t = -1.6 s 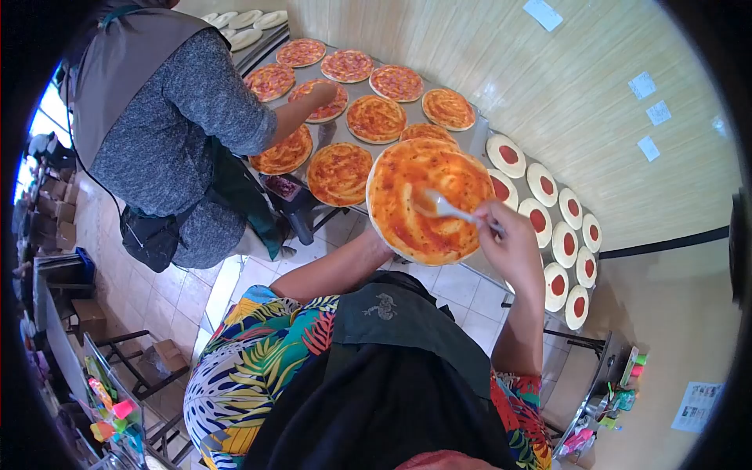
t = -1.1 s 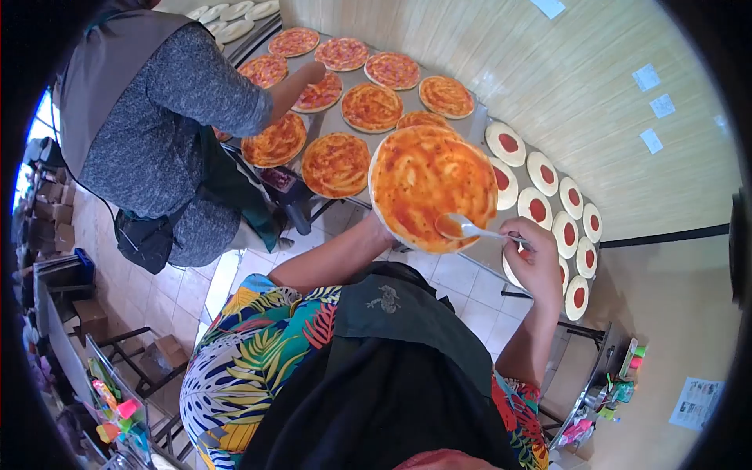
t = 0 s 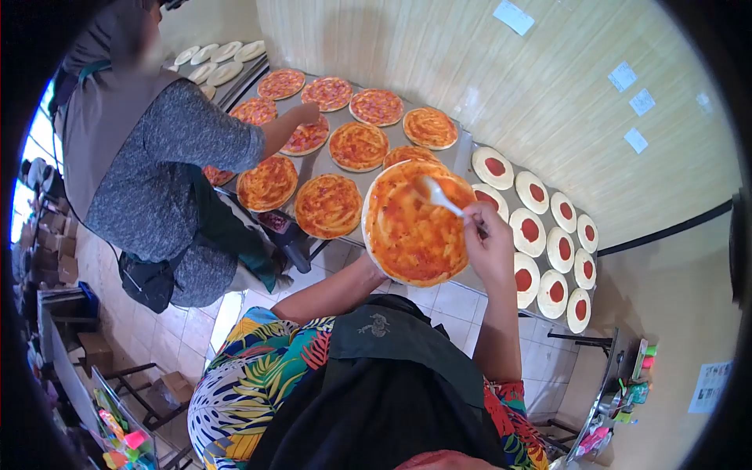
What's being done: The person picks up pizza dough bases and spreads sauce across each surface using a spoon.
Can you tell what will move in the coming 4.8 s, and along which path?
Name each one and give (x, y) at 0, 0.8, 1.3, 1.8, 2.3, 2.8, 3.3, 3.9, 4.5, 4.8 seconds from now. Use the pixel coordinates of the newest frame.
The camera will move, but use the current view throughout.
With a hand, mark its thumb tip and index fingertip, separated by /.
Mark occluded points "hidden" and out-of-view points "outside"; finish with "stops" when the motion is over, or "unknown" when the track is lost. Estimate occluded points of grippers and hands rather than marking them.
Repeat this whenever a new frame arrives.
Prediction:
metal spoon: (439, 197) (465, 183) (482, 240) (507, 207) (519, 259) (555, 245) (526, 285) (517, 269) (503, 268) (499, 265)
pizza base with sauce: (419, 223) (416, 214) hidden hidden hidden hidden (487, 243) (469, 272) stops
right hand: (467, 221)/(467, 214) (484, 207)/(486, 200) (506, 255)/(506, 246) (531, 226)/(531, 218) (544, 272)/(544, 265) (572, 265)/(574, 259) (548, 290)/(547, 284) (529, 282)/(528, 275) (512, 278)/(513, 271) (507, 276)/(508, 270)

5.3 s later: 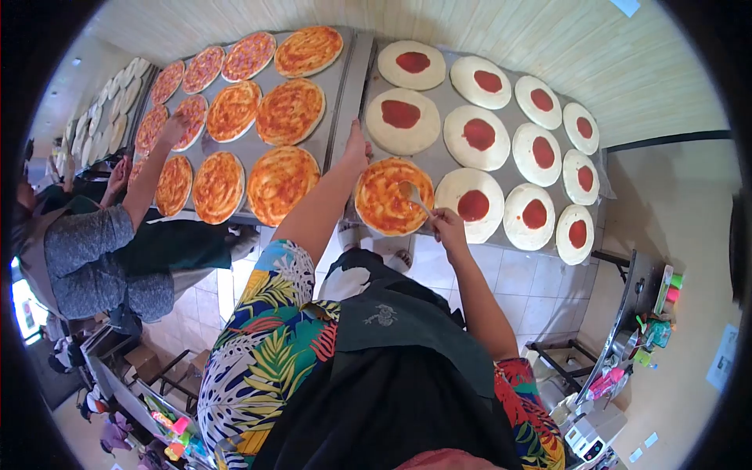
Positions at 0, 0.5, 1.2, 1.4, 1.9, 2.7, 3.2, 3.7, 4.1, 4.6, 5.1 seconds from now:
metal spoon: (418, 201) (447, 194) (450, 147) (425, 128) (375, 195) (384, 226) (429, 217) (433, 225) (460, 222) (471, 219) (450, 221)
pizza base with sauce: (402, 121) (402, 112) (394, 119) (382, 142) (341, 206) (363, 285) (383, 286) (395, 285) (385, 296) (384, 293) (379, 298)
left hand: (353, 115)/(364, 134) (358, 106)/(386, 112) (387, 108)/(414, 103) (378, 119)/(411, 117) (333, 159)/(372, 144) (345, 201)/(392, 183) (365, 210)/(414, 192) (369, 211)/(418, 187) (367, 220)/(413, 188) (368, 215)/(414, 183) (358, 209)/(405, 182)
right hand: (430, 217)/(428, 215) (450, 218)/(450, 212) (470, 168)/(470, 164) (446, 154)/(444, 146) (413, 214)/(407, 205) (447, 239)/(444, 232) (469, 239)/(470, 235) (472, 247)/(474, 241) (493, 248)/(494, 243) (508, 244)/(509, 241) (492, 239)/(491, 233)

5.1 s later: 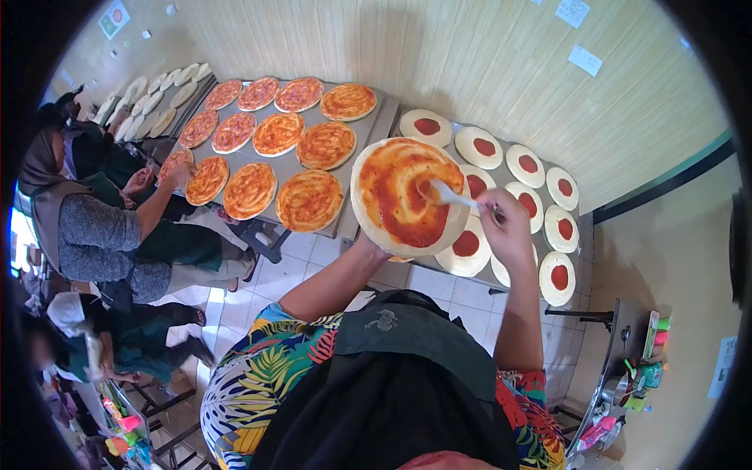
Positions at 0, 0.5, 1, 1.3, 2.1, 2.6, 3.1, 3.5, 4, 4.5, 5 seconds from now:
metal spoon: (450, 196) (423, 216) (450, 210) (437, 194) (470, 200) (483, 208) (490, 171) (491, 168) (463, 210) (409, 206) (417, 195)
pizza base with sauce: (409, 196) (396, 192) (401, 187) (409, 189) (409, 188) (415, 196) (425, 206) (429, 212) (410, 196) (408, 189) (414, 201)
left hand: (391, 176)/(422, 167) (369, 175)/(401, 161) (384, 166)/(422, 160) (387, 164)/(431, 156) (393, 162)/(432, 153) (391, 168)/(435, 162) (402, 170)/(446, 166) (402, 173)/(444, 171) (390, 171)/(432, 164) (381, 169)/(416, 156) (387, 180)/(422, 168)
right hand: (480, 211)/(479, 204) (461, 228)/(460, 220) (483, 224)/(482, 216) (474, 208)/(474, 200) (499, 221)/(500, 212) (521, 222)/(520, 215) (522, 187)/(522, 181) (525, 177)/(524, 172) (497, 227)/(495, 219) (440, 219)/(439, 212) (447, 209)/(447, 201)

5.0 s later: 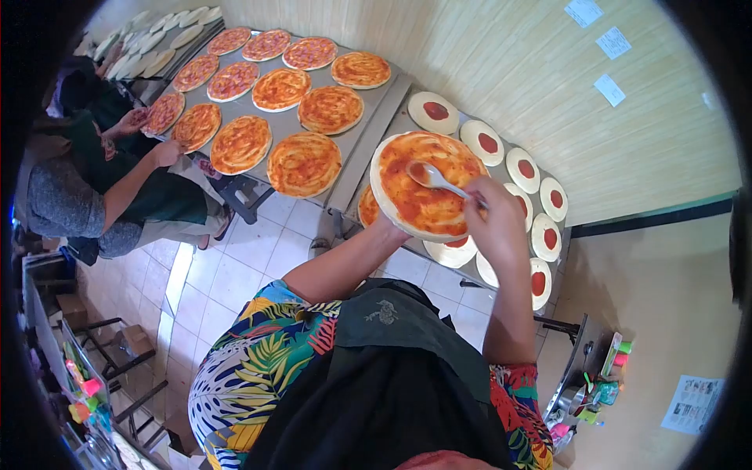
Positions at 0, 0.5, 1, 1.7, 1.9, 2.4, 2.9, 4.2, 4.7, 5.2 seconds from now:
metal spoon: (441, 181) (437, 208) (467, 212) (462, 191) (465, 173) (468, 175) (468, 157) (496, 164) (497, 179) (490, 199)
pizza base with sauce: (430, 186) (434, 192) (439, 198) (448, 209) (448, 211) hidden hidden (450, 193) stops
left hand: (406, 159)/(445, 154) (410, 162)/(447, 160) (418, 170)/(456, 171) (436, 176)/(469, 179) (436, 184)/(465, 186) unknown
right hand: (469, 202)/(471, 194) (471, 213)/(471, 205) (499, 222)/(497, 215) (492, 216)/(492, 205) (490, 203)/(492, 195) (495, 198)/(497, 188) (497, 184)/(498, 178) (505, 197)/(508, 188) (500, 212)/(503, 204) (499, 232)/(503, 224)

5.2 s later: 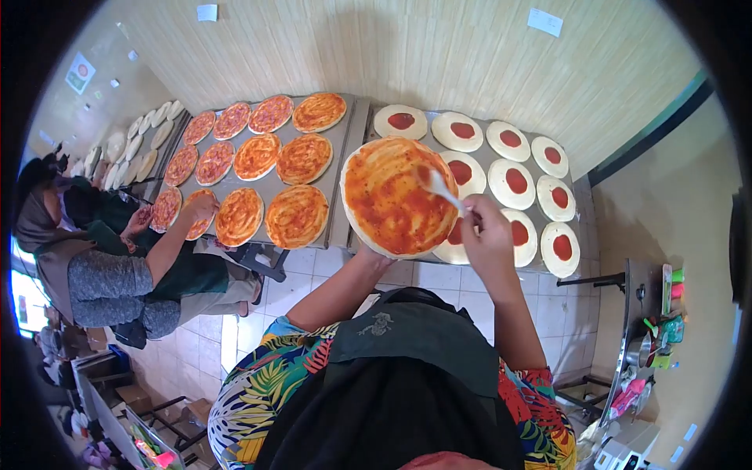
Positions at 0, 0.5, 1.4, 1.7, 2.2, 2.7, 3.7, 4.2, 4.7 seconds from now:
metal spoon: (442, 189) (398, 196) (433, 198) (446, 182) (447, 179) (449, 175) (458, 164) (471, 182) (410, 212)
pizza base with sauce: (399, 197) (396, 194) (391, 188) (388, 189) (383, 192) (387, 198) (393, 208) (396, 205) (393, 194)
right hand: (464, 217)/(465, 208) (441, 213)/(439, 203) (465, 221)/(464, 213) (472, 209)/(472, 199) (479, 202)/(477, 193) (493, 188)/(487, 183) (489, 156)/(487, 153) (503, 180)/(499, 176) (455, 215)/(451, 206)

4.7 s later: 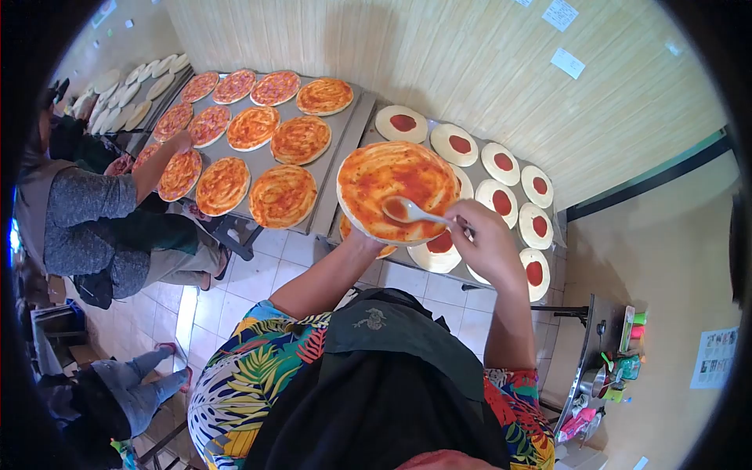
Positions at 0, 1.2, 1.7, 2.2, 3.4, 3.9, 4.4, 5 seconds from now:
metal spoon: (417, 214) (414, 219) (436, 195) (426, 227) (350, 165) (360, 121) (345, 125) (285, 164)
pizza base with sauce: (398, 193) (392, 209) (404, 212) (389, 217) (364, 198) (317, 167) (305, 155) (296, 159)
left hand: (382, 170)/(421, 167) (367, 185)/(403, 176) (382, 186)/(415, 180) (367, 189)/(403, 182) (340, 173)/(377, 165) (301, 136)/(337, 125) (291, 126)/(328, 118) (283, 132)/(319, 127)
right hand: (460, 225)/(459, 216) (454, 227)/(453, 219) (467, 218)/(465, 209) (456, 232)/(456, 225) (397, 170)/(395, 163) (382, 136)/(384, 130) (361, 149)/(363, 141) (315, 176)/(317, 167)

